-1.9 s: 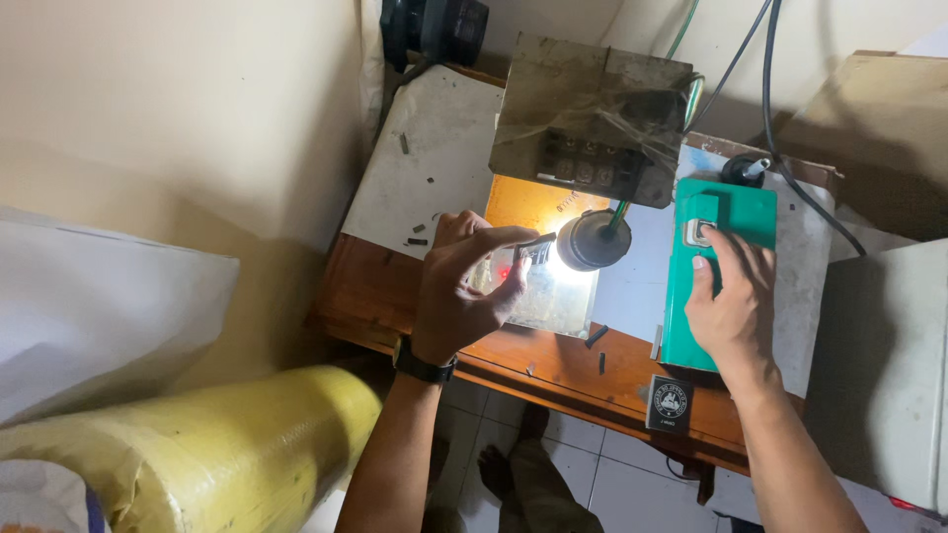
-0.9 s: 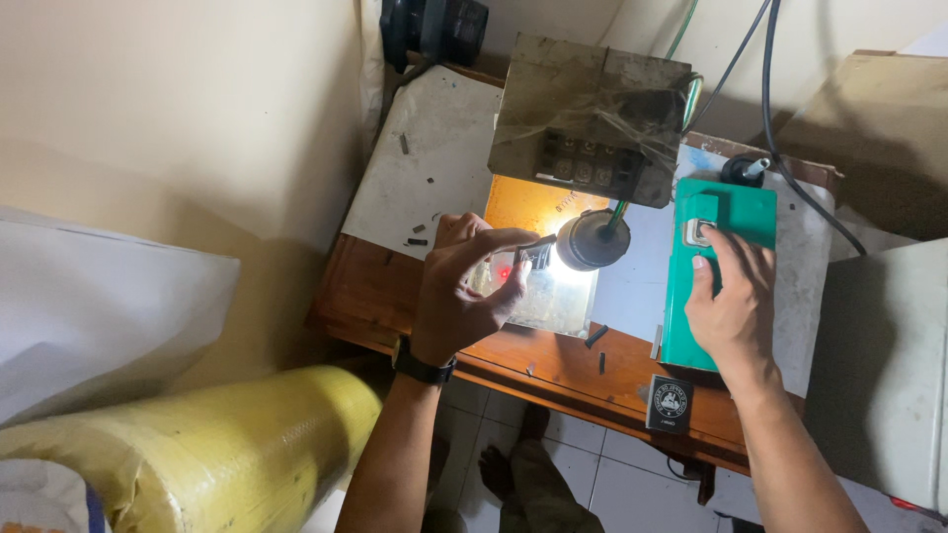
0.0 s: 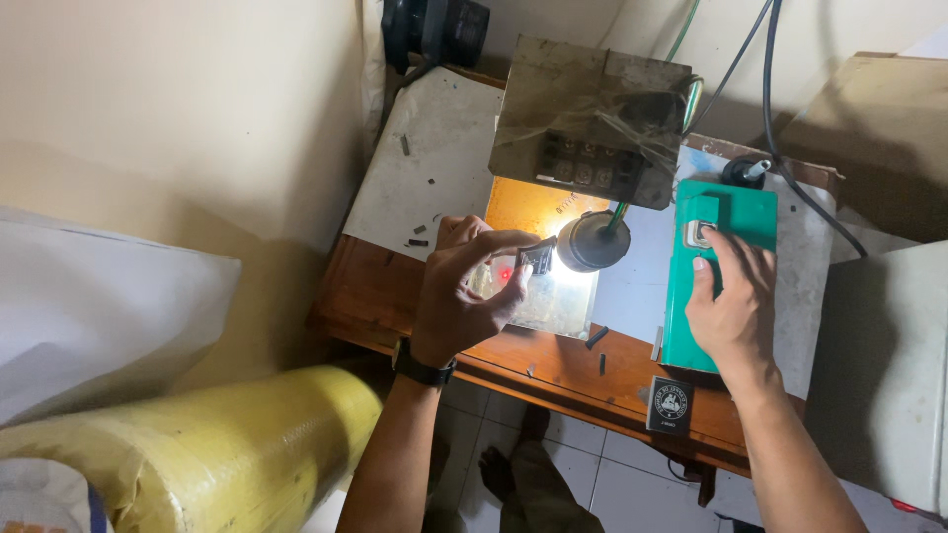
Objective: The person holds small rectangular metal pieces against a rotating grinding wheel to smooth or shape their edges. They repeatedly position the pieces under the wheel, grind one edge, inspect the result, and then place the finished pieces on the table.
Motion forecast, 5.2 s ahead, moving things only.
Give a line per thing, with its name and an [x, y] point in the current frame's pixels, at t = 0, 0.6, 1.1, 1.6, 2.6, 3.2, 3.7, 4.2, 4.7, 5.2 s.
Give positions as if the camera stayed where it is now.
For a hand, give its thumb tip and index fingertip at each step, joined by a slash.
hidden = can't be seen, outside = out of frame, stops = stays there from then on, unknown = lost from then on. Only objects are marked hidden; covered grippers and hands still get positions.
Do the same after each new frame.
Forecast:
small black rectangular piece with star logo: [535, 258] [535, 259] [536, 263] [538, 269] [492, 333] [535, 393] [555, 400] [541, 432] [468, 388] [446, 382]
left hand: [515, 275]/[532, 245] [515, 278]/[531, 247] [517, 279]/[535, 248] [525, 277]/[541, 256] [498, 348]/[470, 299] [530, 411]/[523, 354] [549, 452]/[546, 355] [537, 496]/[531, 376] [455, 438]/[465, 342] [405, 413]/[430, 341]
right hand: [702, 260]/[705, 230] [701, 261]/[705, 231] [702, 261]/[704, 231] [702, 260]/[704, 232] [706, 293]/[700, 288] [549, 432]/[555, 337] [569, 444]/[572, 360] [553, 477]/[561, 381] [547, 333]/[549, 300] [534, 301]/[549, 287]

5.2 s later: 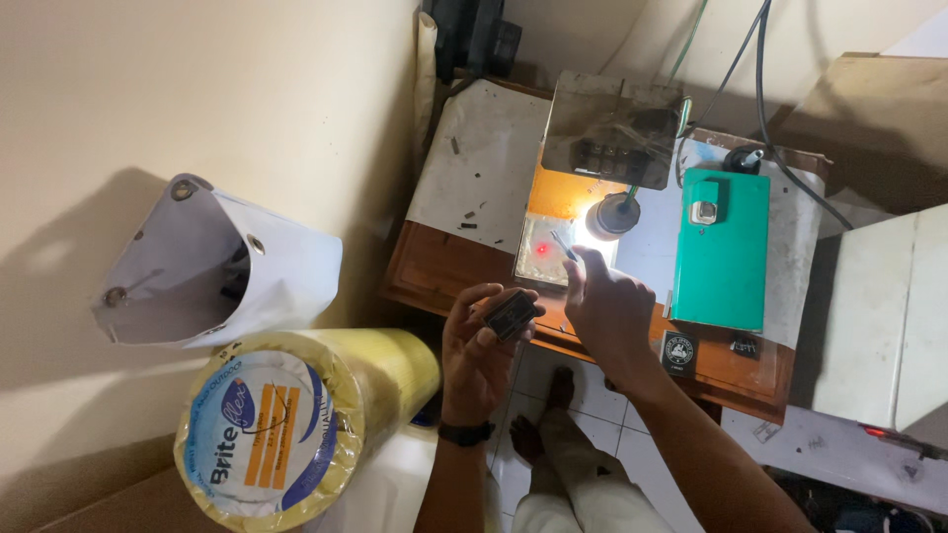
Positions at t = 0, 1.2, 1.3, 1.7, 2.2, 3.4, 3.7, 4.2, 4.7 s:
small black rectangular piece with star logo: [510, 315] [573, 345] [576, 348] [584, 320] [568, 294] [552, 216] stops
left hand: [484, 334]/[495, 290] [544, 358]/[555, 316] [546, 357]/[556, 323] [605, 345]/[588, 305] [567, 310]/[574, 285] [558, 227]/[558, 205] [558, 229]/[556, 208] stops
right hand: [567, 266]/[579, 255] [591, 364]/[593, 302] [596, 362]/[590, 319] [604, 331]/[606, 297] [586, 303]/[583, 275] [705, 244]/[713, 217] stops

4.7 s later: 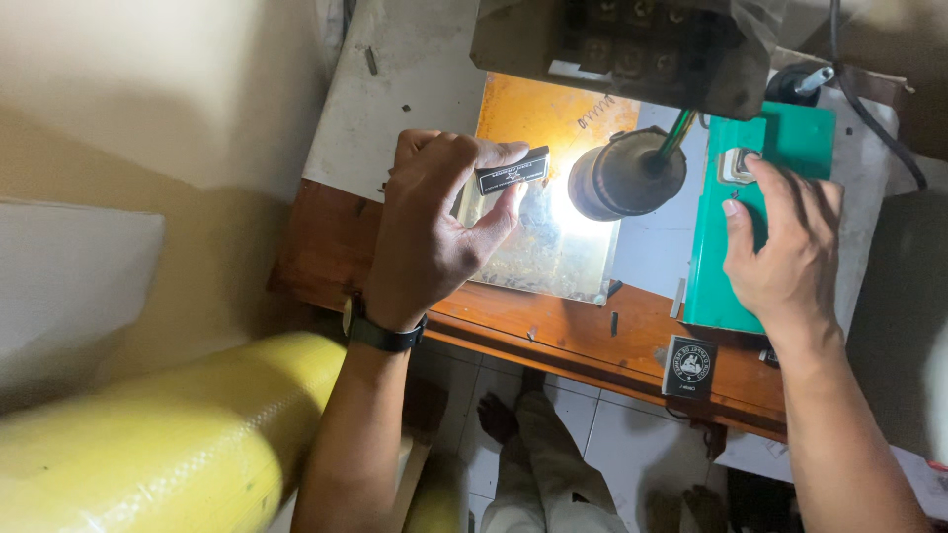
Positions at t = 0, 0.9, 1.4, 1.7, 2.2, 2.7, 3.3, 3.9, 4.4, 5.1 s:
left hand: [518, 187]/[515, 156] [518, 186]/[515, 157] [522, 184]/[511, 165] [520, 186]/[513, 163] [521, 187]/[516, 166] [520, 186]/[514, 167] [518, 193]/[516, 168] [517, 195]/[515, 175] [517, 196]/[515, 178] [519, 198]/[514, 184]

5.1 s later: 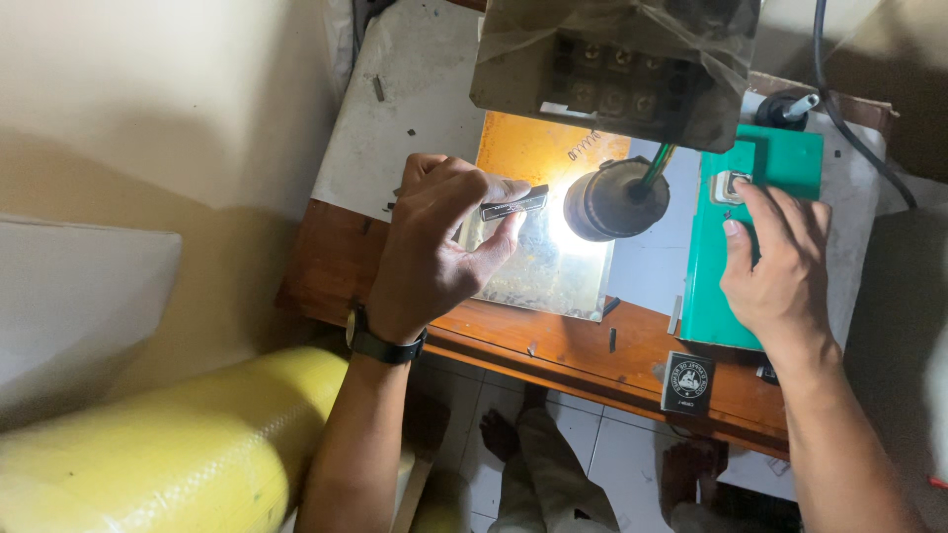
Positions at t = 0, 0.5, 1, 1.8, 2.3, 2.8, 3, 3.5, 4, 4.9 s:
left hand: [518, 219]/[513, 206] [517, 217]/[515, 207] [516, 219]/[517, 209] [511, 218]/[512, 218] [512, 219]/[511, 222] [513, 219]/[526, 218] stops

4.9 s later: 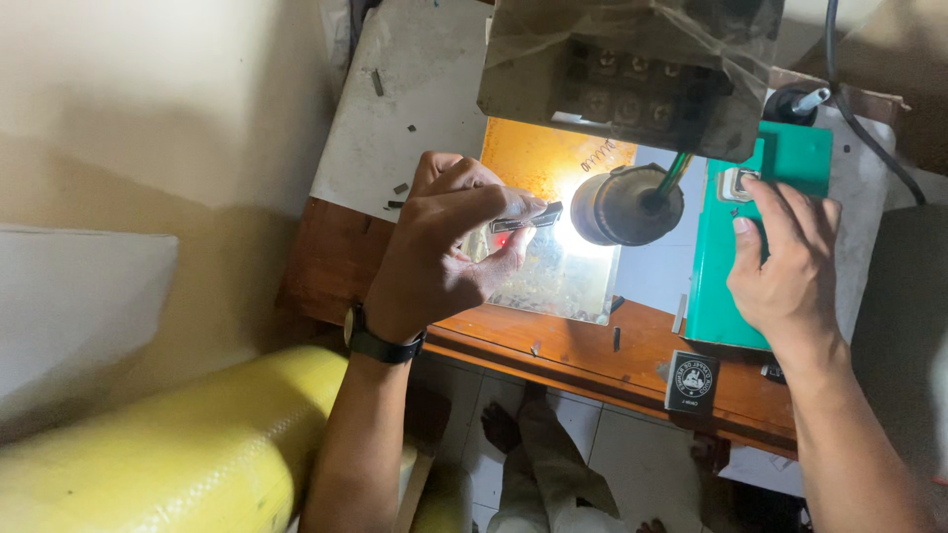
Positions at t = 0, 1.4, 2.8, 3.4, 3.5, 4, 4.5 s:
small black rectangular piece with star logo: [529, 219] [538, 227] [577, 378] [590, 398] [593, 404] [591, 407] [575, 362]
thin black offcut strip: hidden hidden [626, 369] [636, 383] [639, 382] [687, 341] [612, 365]
left hand: [523, 234]/[529, 223] [528, 234]/[549, 224] [597, 418]/[585, 376] [599, 419]/[614, 374] [603, 430]/[617, 381] [597, 423]/[610, 393] [578, 375]/[593, 349]
right hand: [747, 221]/[746, 181] [748, 217]/[745, 181] [619, 397]/[656, 318] [642, 377]/[662, 328] [643, 384]/[653, 336] [687, 349]/[682, 310] [639, 330]/[631, 308]

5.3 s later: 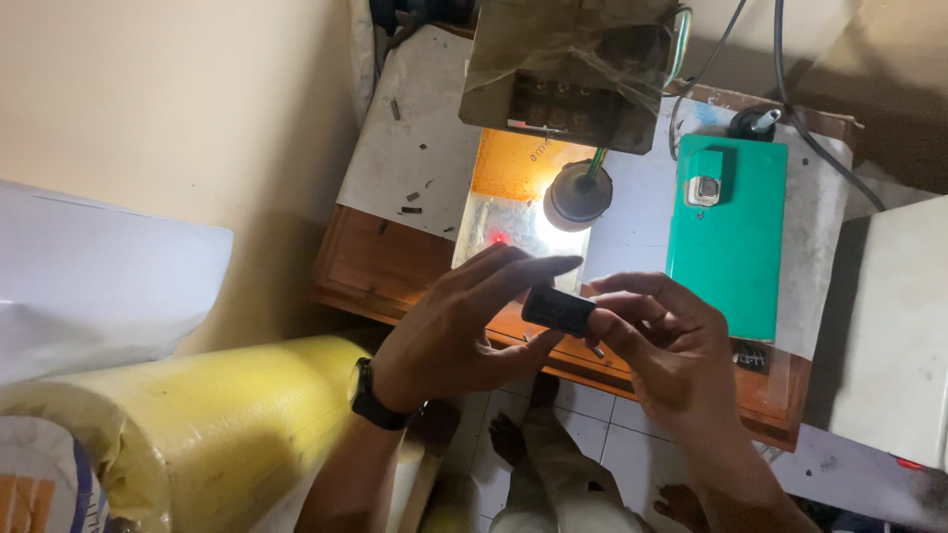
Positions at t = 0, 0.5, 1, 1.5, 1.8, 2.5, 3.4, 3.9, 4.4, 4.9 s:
small black rectangular piece with star logo: [560, 311] [554, 278] [488, 228] [501, 174] [511, 174] [519, 177] [519, 181] stops
left hand: [553, 338]/[572, 261] [560, 316]/[529, 254] [489, 258]/[470, 207] [502, 207]/[489, 153] [510, 209]/[503, 153] [514, 208]/[513, 156] [512, 211]/[512, 163] [512, 213]/[514, 165] stops
right hand: [589, 319]/[593, 292] [578, 312]/[593, 287] [654, 275]/[649, 261] [702, 233]/[718, 194] [701, 230]/[715, 186] [706, 216]/[711, 191] stops

